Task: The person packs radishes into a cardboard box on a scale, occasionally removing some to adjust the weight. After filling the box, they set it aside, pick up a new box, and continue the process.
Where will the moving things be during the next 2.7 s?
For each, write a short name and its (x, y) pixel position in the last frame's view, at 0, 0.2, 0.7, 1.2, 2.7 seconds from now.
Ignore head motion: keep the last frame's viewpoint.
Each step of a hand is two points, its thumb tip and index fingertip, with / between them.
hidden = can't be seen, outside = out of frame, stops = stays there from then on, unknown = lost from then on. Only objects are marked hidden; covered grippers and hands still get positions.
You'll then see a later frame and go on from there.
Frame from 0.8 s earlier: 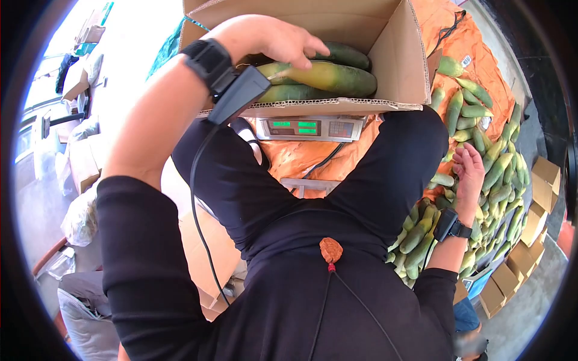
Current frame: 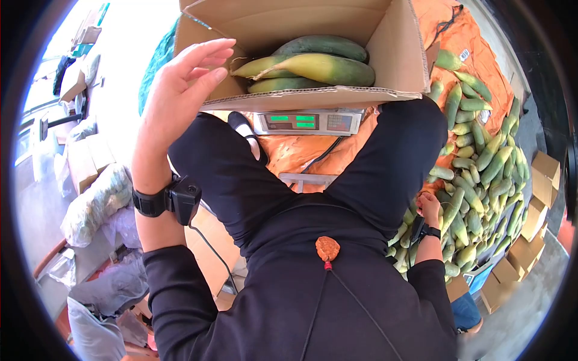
green radish with pale tip: hidden hidden (416, 230) (418, 224) (272, 39)
left hand: (220, 71)/(232, 43) (227, 73)/(240, 47) (233, 68)/(244, 47) (250, 70)/(262, 46) (247, 51)/(251, 29)
right hand: (421, 195)/(421, 193) (428, 207)/(428, 204) (444, 228)/(443, 229) (404, 229)/(415, 241) (470, 97)/(466, 88)

